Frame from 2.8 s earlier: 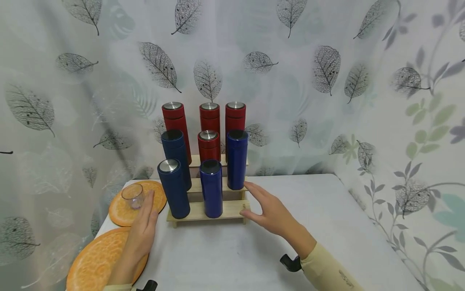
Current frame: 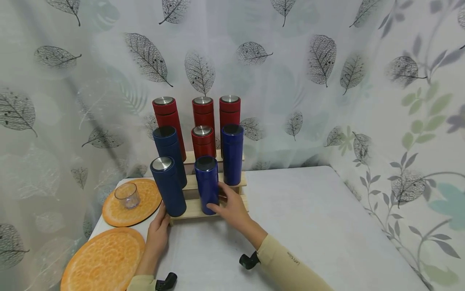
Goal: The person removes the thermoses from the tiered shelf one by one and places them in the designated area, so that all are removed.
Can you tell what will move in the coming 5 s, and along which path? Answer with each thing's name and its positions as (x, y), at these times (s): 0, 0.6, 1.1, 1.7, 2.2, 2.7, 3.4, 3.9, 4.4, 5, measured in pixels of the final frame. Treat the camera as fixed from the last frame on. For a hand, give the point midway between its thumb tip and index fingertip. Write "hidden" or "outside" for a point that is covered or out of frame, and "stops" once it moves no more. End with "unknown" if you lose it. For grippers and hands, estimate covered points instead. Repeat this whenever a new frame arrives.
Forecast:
glossy blue thermos: (208, 186) (208, 187) (210, 185) (217, 183) (228, 181) (240, 177) (259, 168) (266, 160) (264, 158) (261, 159)
right hand: (213, 193) (213, 194) (216, 193) (222, 191) (232, 190) (244, 186) (262, 178) (267, 170) (266, 165) (263, 166)

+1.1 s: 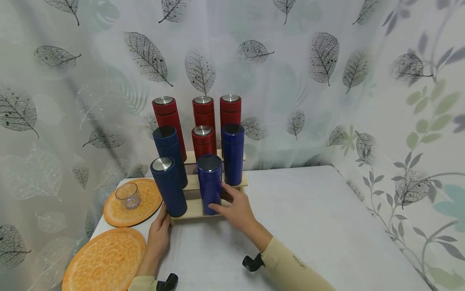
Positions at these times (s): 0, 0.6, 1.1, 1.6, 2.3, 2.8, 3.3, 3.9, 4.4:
glossy blue thermos: (211, 186) (217, 183) (228, 182) (241, 177) (260, 168) (267, 161) (265, 158) (262, 159) (261, 161)
right hand: (216, 193) (223, 192) (233, 190) (245, 186) (263, 178) (269, 170) (267, 165) stops

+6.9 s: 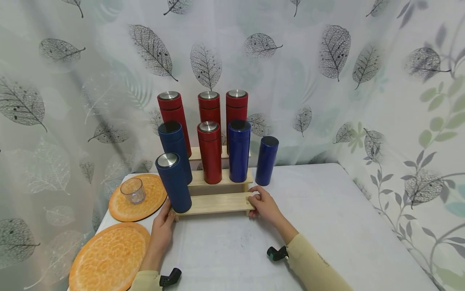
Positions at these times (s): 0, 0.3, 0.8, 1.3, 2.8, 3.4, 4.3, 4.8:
right hand: (250, 196) (250, 196) (251, 198) (252, 197) (245, 163) stops

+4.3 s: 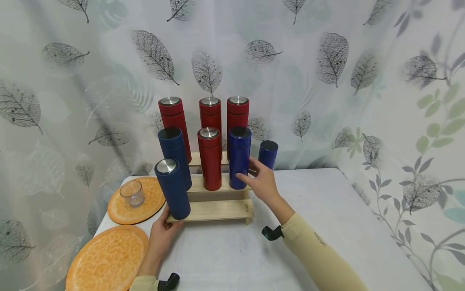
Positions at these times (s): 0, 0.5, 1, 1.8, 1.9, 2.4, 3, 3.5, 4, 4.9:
glossy blue thermos: (239, 158) (239, 158) (239, 158) (245, 158) (246, 158) (253, 156) (261, 156) (269, 157) (277, 157) (291, 159)
right hand: (242, 166) (243, 166) (243, 166) (250, 165) (251, 165) (257, 165) (264, 164) (272, 164) (280, 166) (294, 166)

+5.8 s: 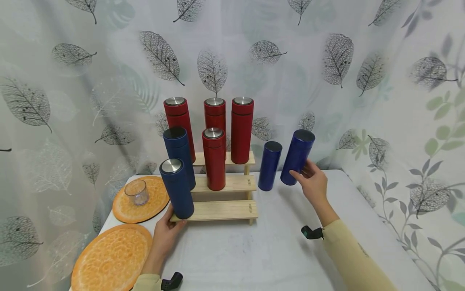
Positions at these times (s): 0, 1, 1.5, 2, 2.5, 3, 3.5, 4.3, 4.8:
glossy blue thermos: (296, 158) (293, 162) (292, 164) (292, 166) (292, 166) (294, 162) stops

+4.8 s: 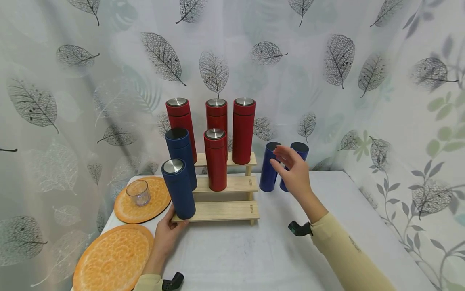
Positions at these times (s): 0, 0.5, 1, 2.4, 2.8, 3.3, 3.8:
right hand: (276, 154) (267, 145) (260, 139) (248, 136) (247, 135) (248, 135) (252, 135)

